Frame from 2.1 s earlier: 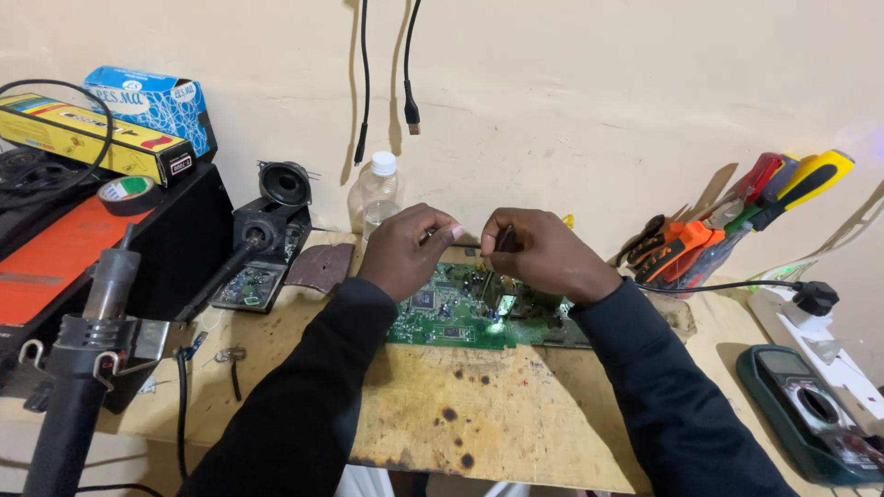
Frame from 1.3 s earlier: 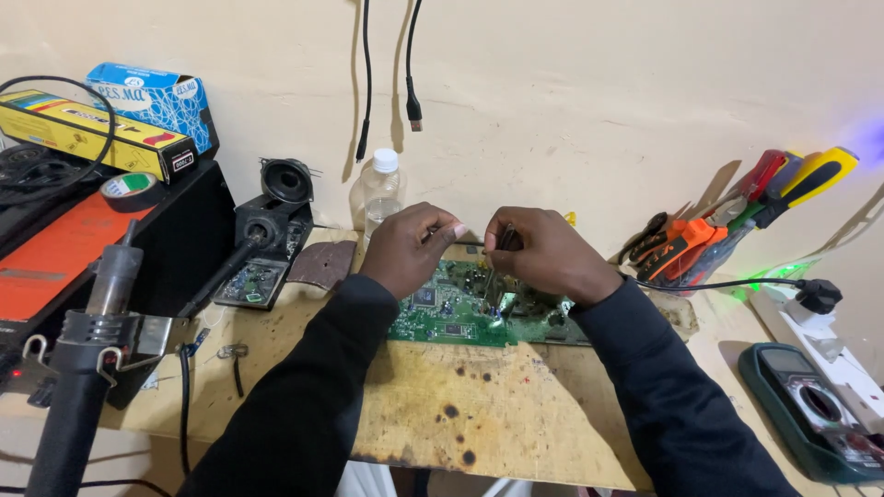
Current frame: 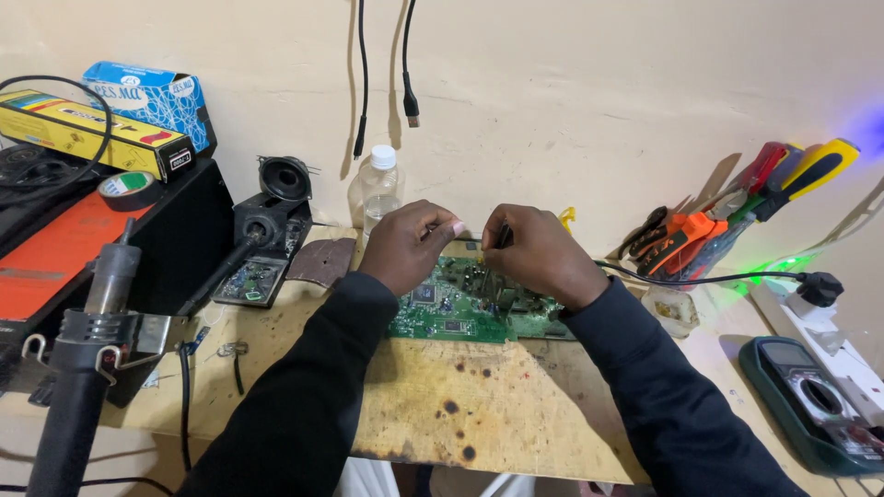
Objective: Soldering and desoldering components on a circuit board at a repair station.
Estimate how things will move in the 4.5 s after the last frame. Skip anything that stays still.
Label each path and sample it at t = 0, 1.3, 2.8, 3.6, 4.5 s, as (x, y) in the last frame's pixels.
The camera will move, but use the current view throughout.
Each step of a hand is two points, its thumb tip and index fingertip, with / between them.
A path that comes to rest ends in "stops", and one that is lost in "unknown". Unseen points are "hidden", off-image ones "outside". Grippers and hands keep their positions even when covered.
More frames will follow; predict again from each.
left hand: (452, 217)/(458, 224) (471, 252)/(478, 245) (469, 241)/(473, 242) stops
right hand: (485, 257)/(485, 248) (493, 258)/(486, 242) (494, 256)/(490, 243) (487, 258)/(485, 239) (488, 244)/(489, 227)

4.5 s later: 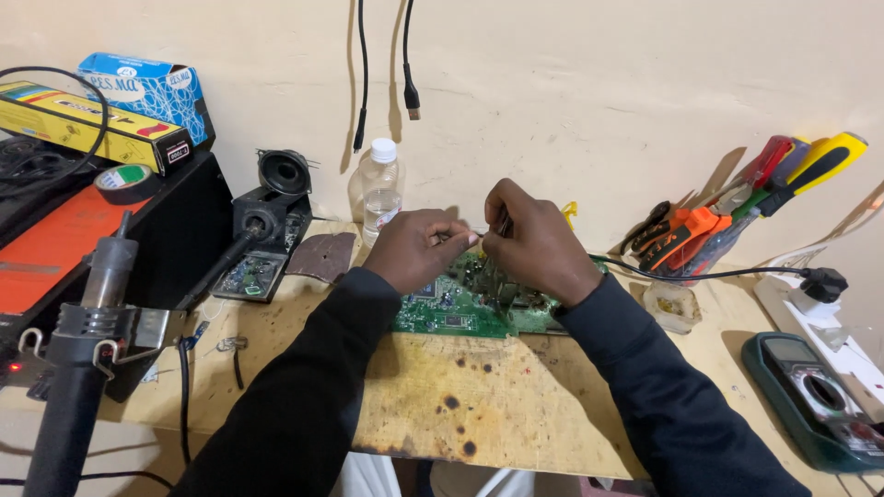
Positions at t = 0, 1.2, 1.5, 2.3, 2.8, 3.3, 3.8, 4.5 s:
metal tweezers: (497, 228) (477, 215) (480, 216) (481, 214) (493, 195) (591, 174) (592, 191) (552, 233)
left hand: (475, 235)/(475, 235) (446, 212)/(450, 219) (446, 212)/(450, 219) (456, 221)/(463, 217) (458, 210)/(465, 203) (457, 204)/(464, 210) (452, 202)/(454, 212) (453, 209)/(454, 220)
right hand: (491, 239)/(491, 222) (477, 215)/(477, 209) (481, 214)/(481, 208) (479, 213)/(474, 210) (507, 183)/(507, 171) (611, 155)/(615, 133) (603, 172)/(622, 142) (560, 190)/(552, 177)

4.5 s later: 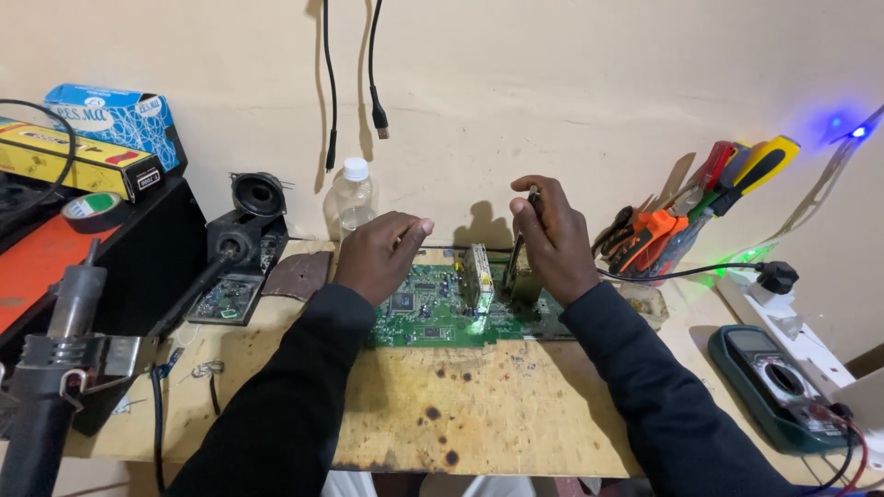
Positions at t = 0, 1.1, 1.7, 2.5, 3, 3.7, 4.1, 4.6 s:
green circuit board: (477, 304) (477, 304) (477, 304) (477, 304) (477, 304) (487, 346) stops
metal tweezers: (519, 240) (531, 245) (555, 226) (585, 202) (577, 201) hidden hidden (519, 216)
small metal transformer: (525, 276) (525, 276) (523, 272) (563, 235) (553, 235) (540, 263) (540, 277) (539, 280)
left hand: (425, 222)/(426, 232) (431, 228)/(409, 246) (395, 236)/(407, 235) (414, 255)/(425, 255) (479, 267)/(464, 238) (492, 350)/(492, 263) (397, 261)/(408, 259) (384, 288)/(392, 284)
right hand: (524, 198)/(516, 186) (540, 188)/(533, 183) (515, 235)/(533, 232) (569, 208)/(577, 207) (556, 208)/(570, 205) (534, 232)/(548, 248) (542, 227)/(563, 232) (510, 224)/(497, 216)

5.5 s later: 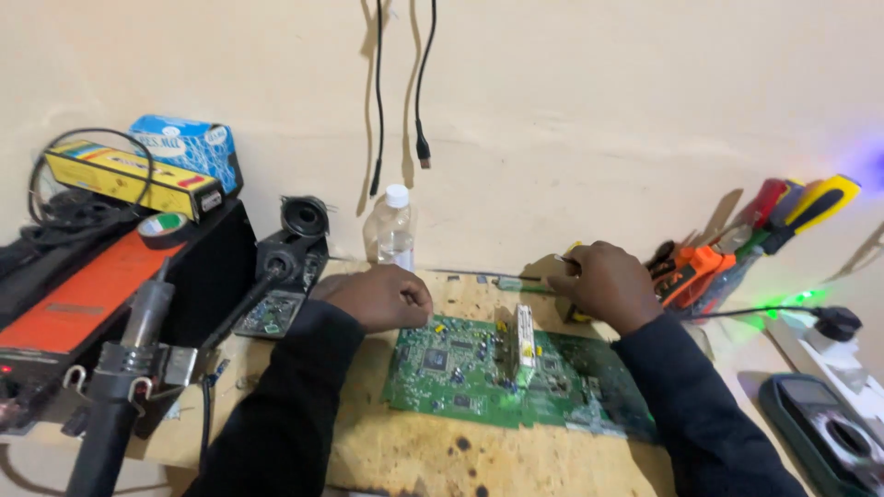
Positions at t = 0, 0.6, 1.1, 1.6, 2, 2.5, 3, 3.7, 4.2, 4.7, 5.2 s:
green circuit board: (519, 373) (519, 373) (519, 373) (518, 366) (511, 329) (495, 319) (489, 321) (496, 307) (496, 304) (503, 328) (491, 330)
metal tweezers: (569, 262) (521, 286) (529, 298) (530, 276) (540, 247) (653, 230) (655, 282) (657, 358) stops
left hand: (434, 315)/(430, 316) (452, 301)/(451, 302) (441, 290)/(443, 292) (435, 275)/(436, 280) (437, 246)/(431, 269) (426, 244)/(428, 258) (411, 234)/(418, 251) (387, 210)/(406, 249) (335, 220)/(393, 256) (345, 254)/(395, 279) (356, 254)/(384, 276)
right hand: (549, 281)/(570, 277) (513, 290)/(516, 295) (516, 305)/(514, 309) (516, 294)/(517, 296) (514, 271)/(513, 262) (639, 243)/(633, 251) (635, 322)/(631, 307) (639, 288)/(644, 283) (643, 284)/(651, 280) (662, 345)/(663, 335) (638, 341)/(632, 333)

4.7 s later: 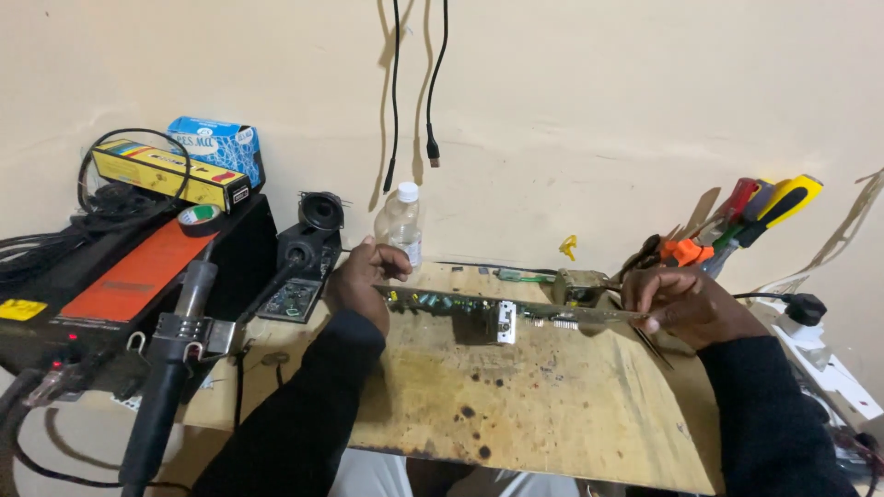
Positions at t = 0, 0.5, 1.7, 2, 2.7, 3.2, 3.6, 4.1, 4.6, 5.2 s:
green circuit board: (504, 306) (494, 310) (561, 312) (501, 308) (517, 338) (505, 303) stops
black corded soldering iron: (268, 290) (268, 290) (270, 270) (464, 170) (565, 234) (559, 241) (591, 236) (584, 248) (568, 255) (576, 251)
left hand: (363, 241)/(407, 263) (371, 242)/(397, 263) (358, 247)/(387, 261) (370, 235)/(407, 253) (426, 242)/(432, 242) (416, 229)/(419, 229) (415, 273)/(421, 273) (490, 329)/(489, 310) (483, 331)/(478, 323) (494, 335)/(485, 327)
right hand: (646, 324)/(646, 315) (625, 323)/(620, 315) (278, 271)/(263, 256) (463, 166)/(453, 160) (594, 210)/(585, 214) (569, 213)/(574, 214) (616, 199)/(608, 211) (598, 207)/(590, 222) (578, 215)/(571, 223) (589, 211)/(580, 217)

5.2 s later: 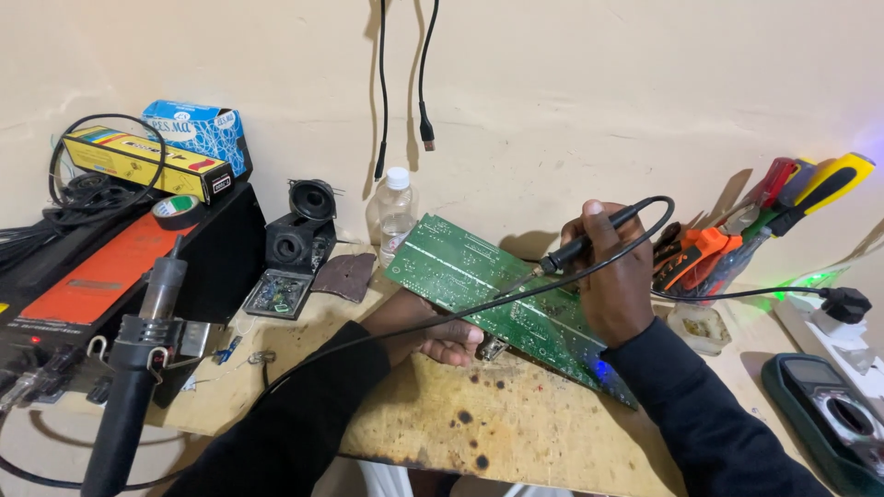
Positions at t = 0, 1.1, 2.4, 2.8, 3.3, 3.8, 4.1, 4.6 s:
black corded soldering iron: (577, 246) (571, 257) (563, 267) (561, 272) stops
right hand: (592, 201)/(582, 207) (582, 213)/(574, 217) (570, 235)/(570, 225) (571, 237)/(573, 232) (569, 240)/(571, 237) stops

